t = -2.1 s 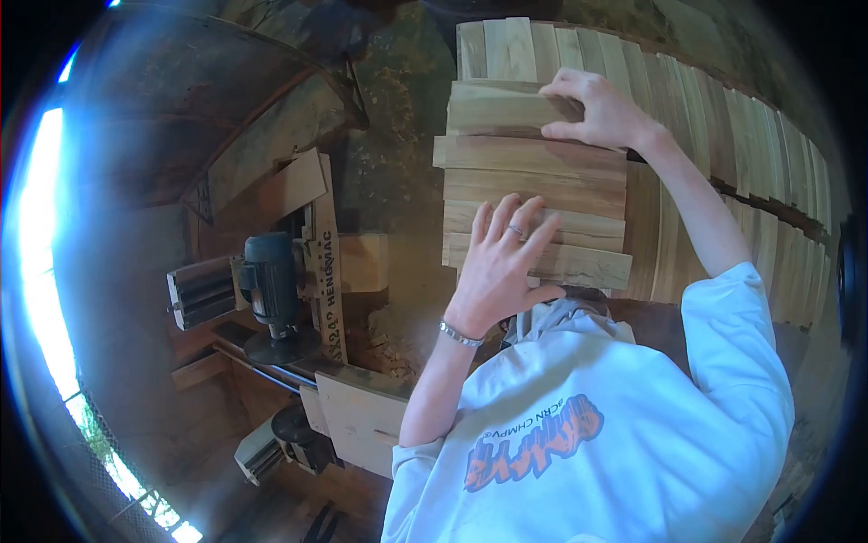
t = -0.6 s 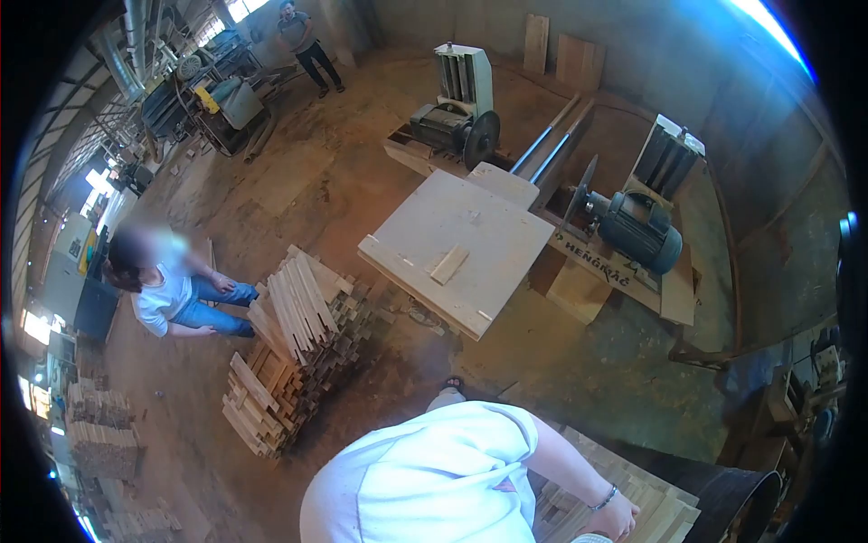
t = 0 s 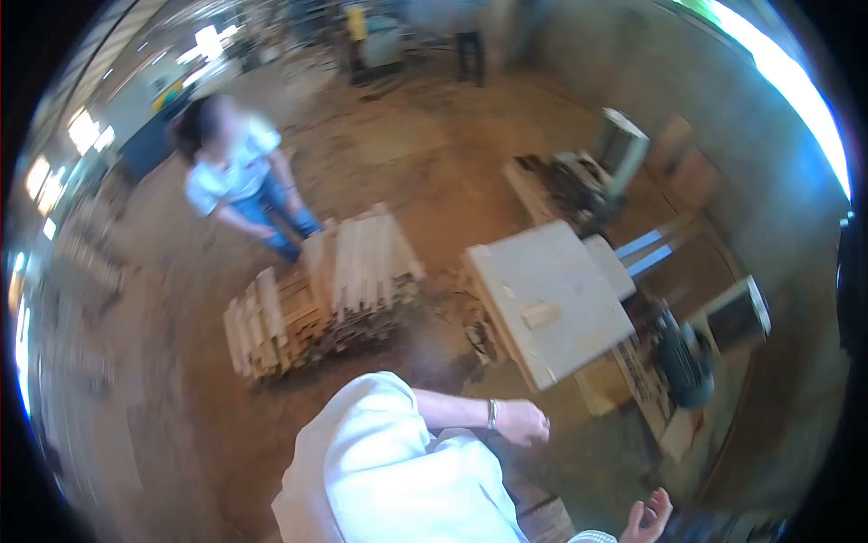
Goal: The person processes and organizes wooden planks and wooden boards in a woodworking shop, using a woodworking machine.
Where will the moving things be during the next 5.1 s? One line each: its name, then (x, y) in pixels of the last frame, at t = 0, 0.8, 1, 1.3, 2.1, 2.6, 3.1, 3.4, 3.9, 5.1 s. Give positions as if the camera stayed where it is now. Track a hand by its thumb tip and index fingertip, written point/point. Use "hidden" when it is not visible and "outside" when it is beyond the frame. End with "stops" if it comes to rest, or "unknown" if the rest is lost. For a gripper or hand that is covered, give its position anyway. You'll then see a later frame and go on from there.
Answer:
left hand: (528, 446)/(541, 441) (343, 359)/(343, 354) (351, 345)/(349, 343) (342, 346)/(336, 343) (343, 279)/(323, 266) (358, 279)/(332, 266) (355, 280)/(329, 268) (361, 285)/(333, 268) (362, 286)/(334, 271) (349, 278)/(327, 270)
right hand: (637, 503)/(660, 489) (211, 182)/(213, 206) (288, 145)/(292, 160) (416, 279)/(424, 278) (394, 310)/(406, 312) (408, 341)/(422, 344) (411, 330)/(420, 337) (413, 334)/(420, 342) (410, 333)/(416, 338) (404, 323)/(409, 330)

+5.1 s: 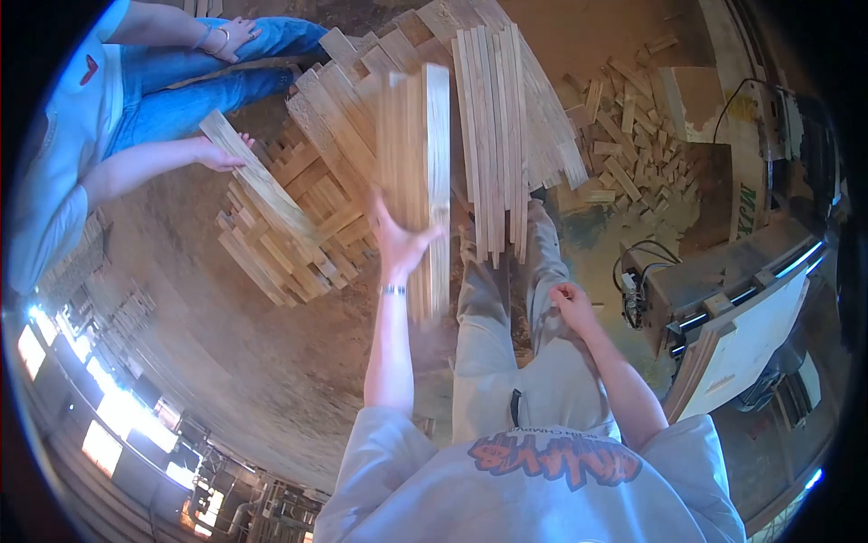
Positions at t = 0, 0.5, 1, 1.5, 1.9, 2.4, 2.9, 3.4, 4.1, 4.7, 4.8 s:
bundle of wooden planks: (414, 183) (446, 321) (477, 309) (730, 332) (730, 300) (729, 293) (714, 273) (717, 283) (719, 260) (717, 285) (719, 288)
left hand: (443, 230)/(376, 191) (447, 393)/(404, 329) (472, 403)/(428, 327) (695, 395)/(777, 339) (759, 323)/(785, 326) (790, 289)/(824, 253) (767, 268)/(752, 237) (764, 297)/(748, 267) (788, 186)/(788, 162) (786, 260)/(787, 251) (786, 264)/(787, 256)
right hand: (550, 290)/(551, 291) (481, 278)/(445, 273) (588, 293)/(589, 258) (755, 421)/(768, 399) (762, 347)/(784, 330) (753, 340)/(776, 330) (757, 327)/(781, 325) (754, 343)/(778, 335) (749, 336)/(776, 332) (741, 359)/(765, 350) (740, 364)/(764, 354)

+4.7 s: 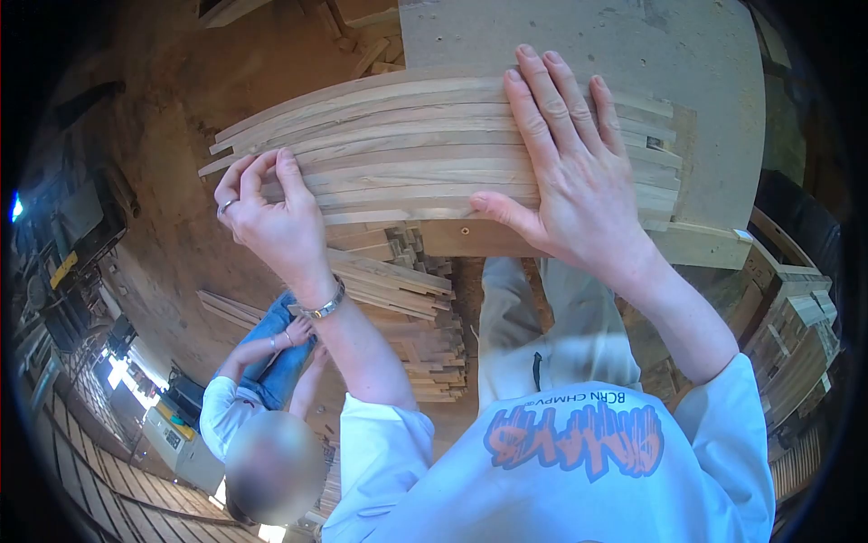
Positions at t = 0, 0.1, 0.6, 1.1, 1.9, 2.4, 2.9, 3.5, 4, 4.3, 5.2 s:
bundle of wooden planks: (441, 149) (450, 141) (495, 159) (480, 155) (395, 173) (456, 156) (467, 158) (461, 192) (490, 168) (487, 169) (483, 168)
left hand: (285, 153)/(276, 155) (290, 147)/(282, 150) (304, 158)/(269, 167) (281, 173)/(250, 176) (205, 187)/(187, 187) (232, 156)/(205, 159) (238, 143)/(216, 153) (228, 187)/(218, 194) (216, 166)/(207, 174) (217, 161)/(206, 167) (234, 140)/(228, 138)
right hand: (478, 199)/(513, 75) (493, 196)/(530, 74) (554, 226)/(596, 93) (555, 223)/(602, 88) (464, 221)/(490, 103) (513, 218)/(545, 92) (530, 222)/(559, 99) (549, 268)/(585, 143) (563, 254)/(591, 118) (559, 250)/(586, 119) (573, 247)/(618, 114)

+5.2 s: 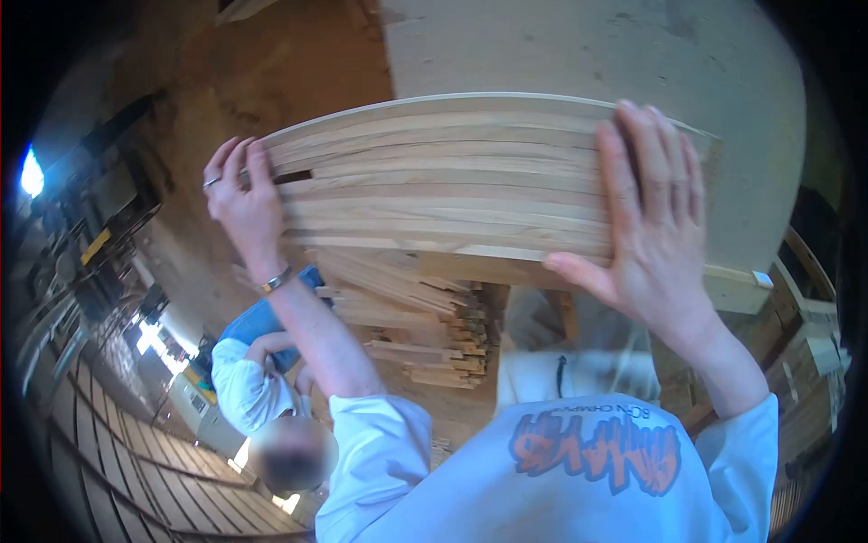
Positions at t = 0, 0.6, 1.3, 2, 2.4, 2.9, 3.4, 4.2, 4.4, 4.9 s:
bundle of wooden planks: (468, 176) (473, 173) (435, 169) (412, 164) (422, 168) (410, 91) hidden hidden hidden hidden
sliding plywood saw table: (604, 79) (604, 79) (604, 79) (604, 79) (620, 58) (611, 7) hidden hidden hidden hidden
left hand: (253, 146)/(249, 142) (257, 143)/(249, 138) (298, 243)/(289, 234) (263, 173)/(248, 146) (254, 173)/(254, 148) (259, 104)/(269, 76) unknown
right hand: (550, 259)/(601, 124) (507, 273)/(512, 121) (515, 251)/(545, 120) (519, 267)/(506, 111) (522, 302)/(514, 127) (530, 227)/(504, 18) unknown

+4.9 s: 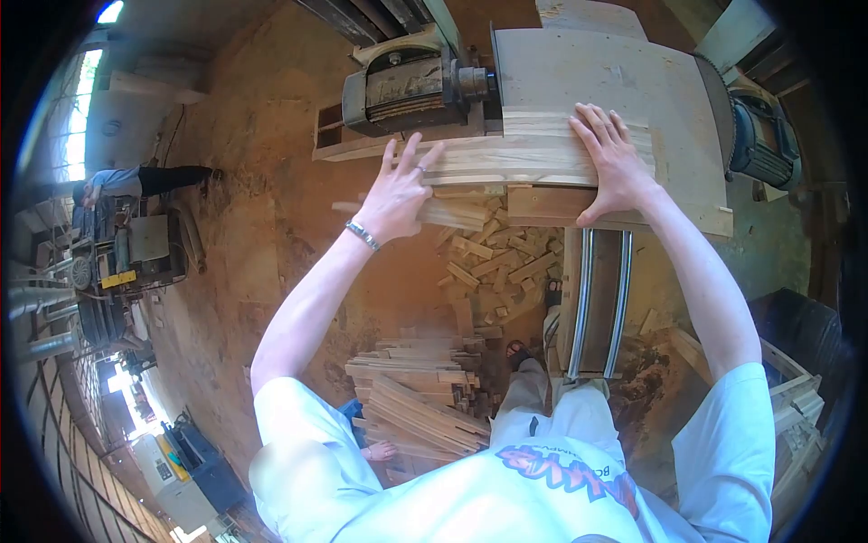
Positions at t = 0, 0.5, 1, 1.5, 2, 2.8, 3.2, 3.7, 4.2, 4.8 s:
bundle of wooden planks: (532, 151) (535, 147) (530, 177) (535, 219) (543, 174) (556, 55) (566, 82) (568, 369) stops
bunch of narrow wood offcuts: (423, 213) (434, 205) (669, 193) (641, 152) (619, 10) (619, 10) (619, 10) (619, 10) (640, 317) (711, 314)
bunch of short wood offcuts: hidden hidden hidden hidden hidden (444, 72) (467, 318) (483, 431) (463, 441) (449, 476)
sliding plywood saw table: (610, 117) (610, 114) (618, 135) (616, 167) (617, 137) (594, 38) (608, 69) (621, 226) (624, 309) (624, 309)
left hand: (407, 221)/(420, 202) (419, 214)/(431, 192) (636, 222)/(644, 173) (695, 170)/(699, 150) (432, 213)/(431, 162) (420, 97)/(424, 59) (474, 354)/(451, 316) (481, 458)/(463, 430) (464, 468)/(443, 443) (451, 500)/(432, 476)
right hand: (586, 215)/(574, 114) (587, 213)/(574, 112) (574, 207)/(575, 143) (582, 238)/(582, 189) (588, 241)/(582, 140) (577, 109)/(555, 26) (578, 150)/(567, 57) (621, 246)/(622, 199) (674, 329)/(664, 260) (695, 356)/(715, 308)

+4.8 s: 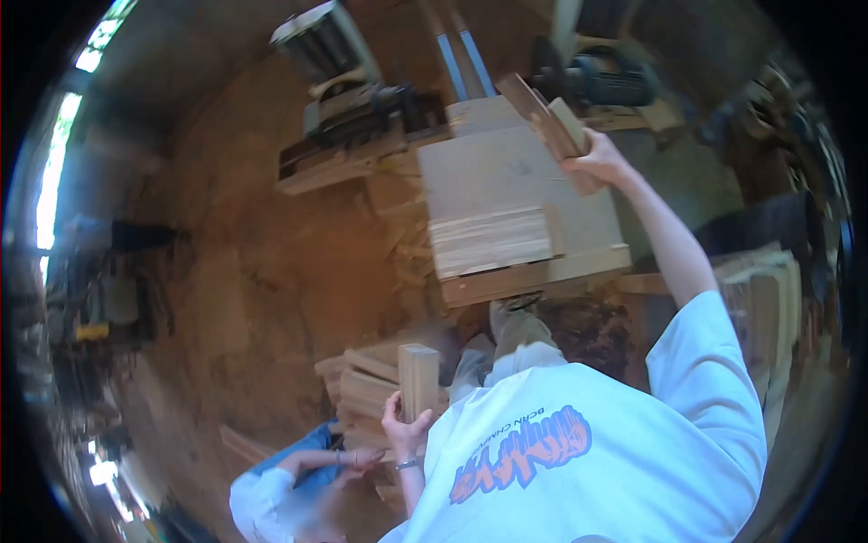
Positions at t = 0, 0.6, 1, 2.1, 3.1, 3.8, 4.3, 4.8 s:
bundle of wooden planks: (491, 242) (491, 242) (493, 242) (497, 244) (826, 277) (792, 296) stops
bunch of narrow wood offcuts: (552, 132) (739, 306) hidden hidden hidden hidden hidden hidden
bunch of short wood offcuts: (419, 384) (707, 315) hidden hidden hidden hidden hidden hidden
left hand: (428, 412)/(403, 390) (695, 331)/(683, 316) unknown
right hand: (564, 167)/(564, 138) (709, 337)/(707, 297) unknown

